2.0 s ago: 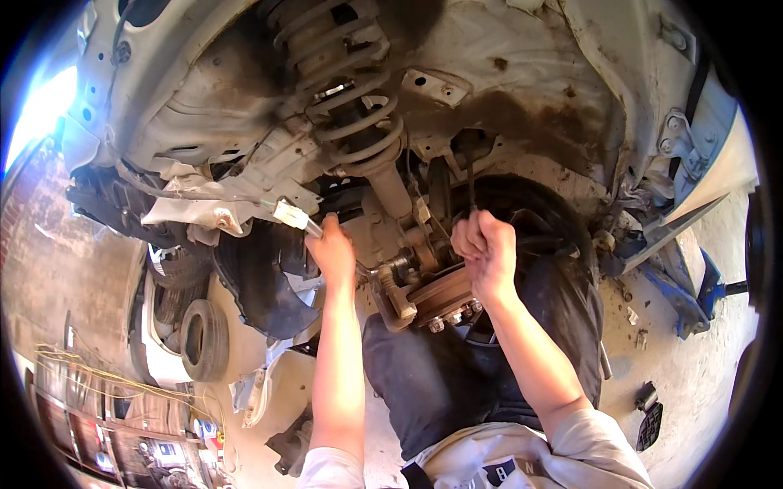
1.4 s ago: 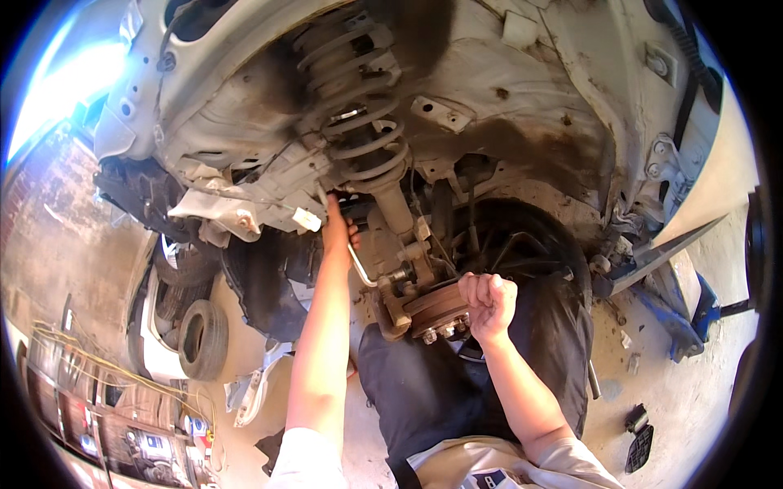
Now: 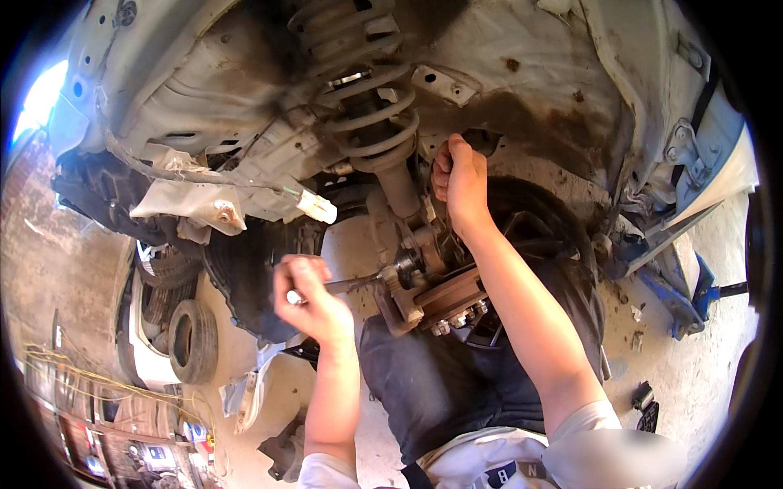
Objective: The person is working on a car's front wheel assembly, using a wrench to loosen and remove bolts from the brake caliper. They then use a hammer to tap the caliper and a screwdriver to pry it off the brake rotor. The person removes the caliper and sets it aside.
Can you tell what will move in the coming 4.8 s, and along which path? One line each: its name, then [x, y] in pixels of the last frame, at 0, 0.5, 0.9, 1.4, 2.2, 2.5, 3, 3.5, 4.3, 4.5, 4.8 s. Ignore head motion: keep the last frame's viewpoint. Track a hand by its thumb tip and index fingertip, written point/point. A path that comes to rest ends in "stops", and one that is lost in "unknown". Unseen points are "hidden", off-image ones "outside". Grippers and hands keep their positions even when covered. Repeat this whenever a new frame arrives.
L-shaped chrome socket wrench: [336, 287] [326, 238] [326, 234] [335, 239] [341, 267] [349, 301] [341, 274] [342, 241] [355, 242] [351, 238] [361, 243]
offset steel ring wrench: [448, 205] [476, 242] [492, 272] [489, 270] [480, 241] [463, 206] [453, 210] [488, 289] [487, 267] [485, 266] [482, 253]
left hand: [292, 258]/[313, 280] [276, 153]/[290, 177] [304, 157]/[300, 177] [298, 189]/[324, 220] [324, 228]/[327, 263] [352, 286]/[352, 305] [337, 241]/[342, 273] [334, 196]/[333, 213] [350, 228]/[361, 237] [347, 220]/[360, 229] [344, 220]/[362, 221]
right hand: [452, 138]/[453, 166] [483, 199]/[487, 229] [521, 275]/[506, 301] [521, 259]/[508, 292] [499, 202]/[495, 246] [463, 140]/[456, 186] [454, 138]/[454, 172] [518, 289]/[506, 311] [491, 255]/[496, 285] [482, 263]/[490, 285] [501, 239]/[504, 269]

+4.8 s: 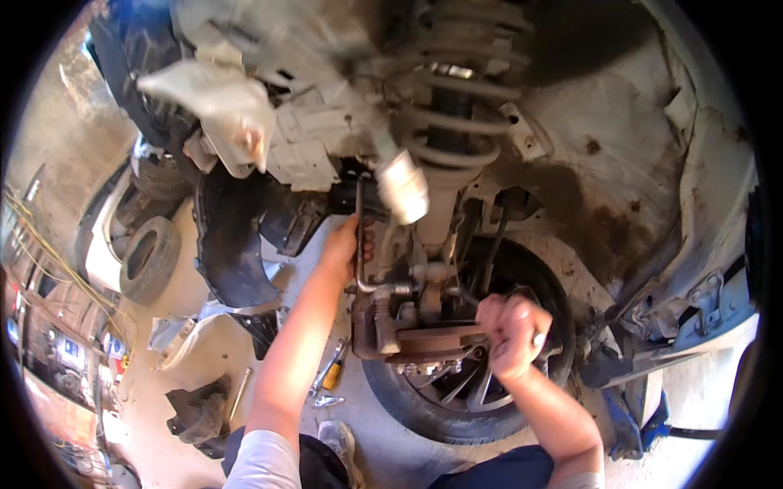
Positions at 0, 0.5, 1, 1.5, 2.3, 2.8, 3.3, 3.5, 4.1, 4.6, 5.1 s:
L-shaped chrome socket wrench: [360, 244] [369, 237] [338, 221] [357, 292] [346, 224] [355, 229] [345, 228] [344, 229] [331, 235] [339, 323] [339, 271]
offset steel ring wrench: [495, 314] [490, 305] [489, 306] [494, 261] [498, 306] [491, 324] [488, 327] [488, 323] [492, 322] [494, 271] [494, 274]
left hand: [355, 214]/[371, 223] [362, 204]/[372, 216] [331, 201]/[347, 235] [374, 300]/[361, 298] [343, 144]/[356, 177] [354, 173]/[367, 192] [339, 169]/[350, 193] [337, 174]/[348, 197] [310, 183]/[330, 213] [334, 359]/[347, 317] [324, 266]/[340, 275]
right hand: [524, 308]/[507, 338] [554, 282]/[524, 321] [543, 276]/[519, 318] [527, 200]/[513, 240] [535, 276]/[511, 313] [531, 313]/[504, 343] [521, 315]/[498, 345] [522, 310]/[497, 340] [526, 305]/[498, 335] [516, 214]/[505, 261] [520, 216]/[509, 262]

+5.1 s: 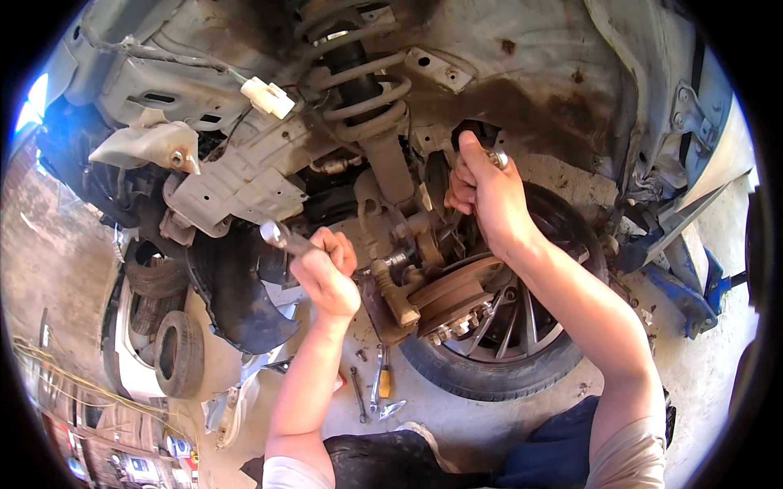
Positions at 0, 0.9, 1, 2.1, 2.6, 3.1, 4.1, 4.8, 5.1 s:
L-shaped chrome socket wrench: [321, 257] [337, 239] [335, 235] [314, 243] [320, 274] [361, 329] [347, 243] [340, 243] [337, 254]
offset steel ring wrench: [471, 196] [496, 253] [497, 253] [493, 216] [450, 172] [449, 174] [499, 268] [496, 268] [495, 260]
left hand: [298, 253]/[329, 265] [317, 200]/[333, 210] [314, 196]/[331, 207] [279, 205]/[304, 222] [303, 284]/[332, 279] [387, 350]/[364, 320] [334, 203]/[348, 221] [320, 207]/[332, 214] [318, 217]/[328, 225]
right hand: [466, 130]/[480, 177] [485, 236]/[487, 241] [483, 239]/[486, 245] [470, 191]/[474, 220] [429, 138]/[439, 158] [428, 136]/[442, 168] [489, 263]/[483, 262] [486, 251]/[486, 263] [481, 244]/[486, 260]

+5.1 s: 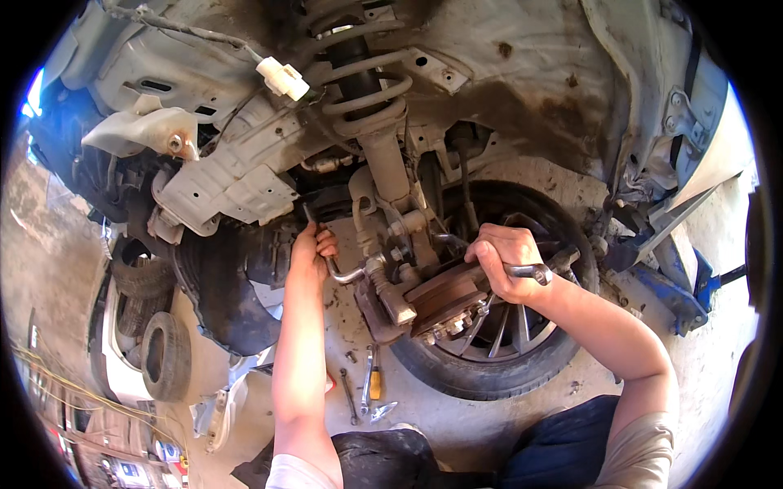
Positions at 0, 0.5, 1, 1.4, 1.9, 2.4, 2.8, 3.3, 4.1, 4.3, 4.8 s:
L-shaped chrome socket wrench: [328, 254] [312, 223] [310, 270] [305, 236] [340, 246] [339, 251] [344, 251] [340, 251] [345, 265] stops
offset steel ring wrench: [492, 259] [496, 237] [469, 190] [485, 221] [494, 254] [496, 250] [495, 249] [495, 246] [494, 230] [490, 219] [485, 212]
left hand: [310, 217]/[319, 225] [300, 189]/[313, 227] [300, 258]/[320, 280] [278, 207]/[307, 236] [332, 223]/[345, 228] [340, 234]/[346, 236] [347, 239]/[356, 243] [341, 233]/[348, 241] [346, 242]/[351, 251] stops
right hand: [478, 244]/[482, 260] [475, 213]/[478, 236] [445, 168]/[458, 210] [457, 196]/[465, 234] [479, 237]/[480, 252] [477, 230]/[479, 248] [475, 227]/[477, 244] [472, 228]/[477, 243] [466, 209]/[470, 233] [460, 197]/[468, 229] [455, 191]/[463, 226]

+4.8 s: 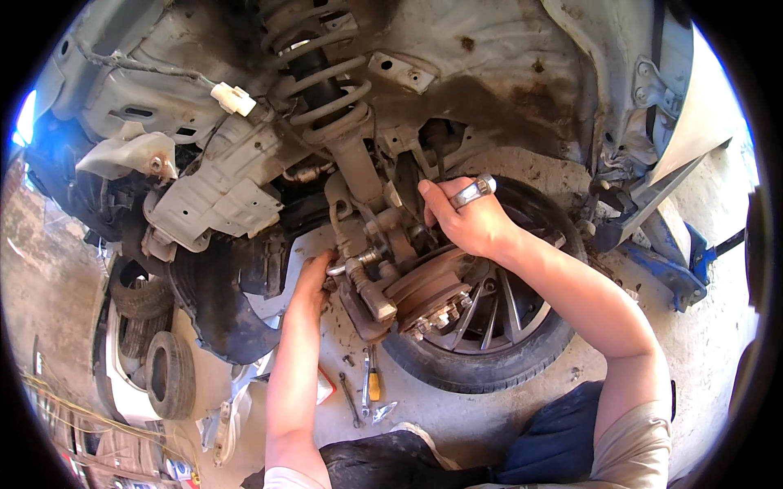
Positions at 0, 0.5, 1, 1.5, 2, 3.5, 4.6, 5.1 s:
L-shaped chrome socket wrench: [332, 269] [334, 269] [332, 269] [332, 271] [300, 252] [296, 231] [324, 263] [319, 270]
offset steel ring wrench: [455, 204] [457, 208] [457, 208] [456, 208] [457, 205] [462, 228] [457, 214] [451, 213]
left hand: [332, 250]/[336, 256] [332, 250]/[339, 252] [332, 248]/[336, 253] [330, 251]/[334, 257] [295, 241]/[291, 227] [281, 212]/[306, 229] [323, 239]/[326, 247] [316, 246]/[318, 251]
right hand: [422, 187]/[436, 221] [424, 191]/[438, 222] [425, 191]/[439, 222] [424, 189]/[438, 223] [424, 186]/[438, 221] [433, 211]/[444, 230] [425, 195]/[439, 220] [420, 198]/[435, 218]

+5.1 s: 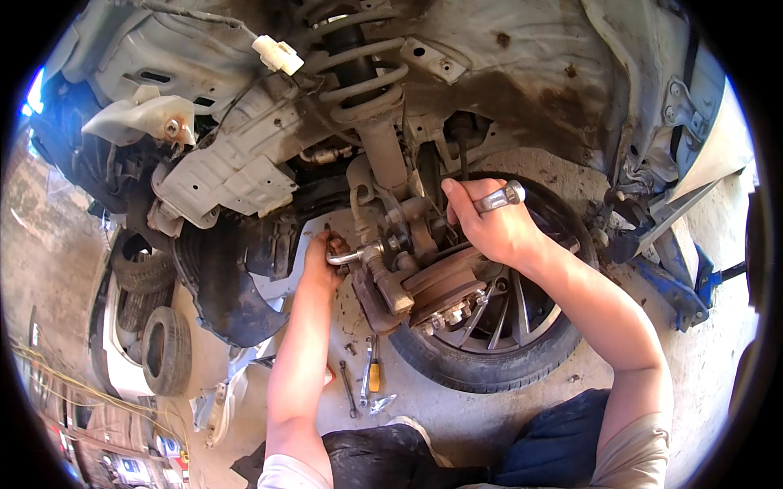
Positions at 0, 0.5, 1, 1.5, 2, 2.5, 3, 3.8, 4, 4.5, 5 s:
L-shaped chrome socket wrench: [330, 254] [341, 260] [340, 260] [343, 260] [335, 258] [335, 258] [332, 255] [326, 360] [396, 397] [431, 396] [431, 396]
offset steel ring wrench: [477, 208] [482, 209] [481, 208] [482, 209] [481, 208] [481, 206] [483, 197] [492, 200] [497, 201] [491, 199] [471, 202]
left hand: [329, 230]/[331, 235] [344, 237]/[351, 241] [346, 245]/[351, 256] [350, 253]/[349, 253] [356, 264]/[348, 253] [354, 259]/[349, 252] [359, 251]/[352, 247] [308, 321]/[316, 333] [373, 360]/[380, 371] [317, 399]/[295, 375] [357, 262]/[353, 249]
right hand: [449, 189]/[460, 212] [452, 188]/[462, 215] [451, 188]/[462, 215] [452, 190]/[462, 216] [451, 188]/[462, 216] [450, 185]/[462, 214] [447, 177]/[460, 210] [463, 170]/[476, 205] [469, 169]/[483, 205] [452, 178]/[466, 214] [447, 193]/[445, 196]

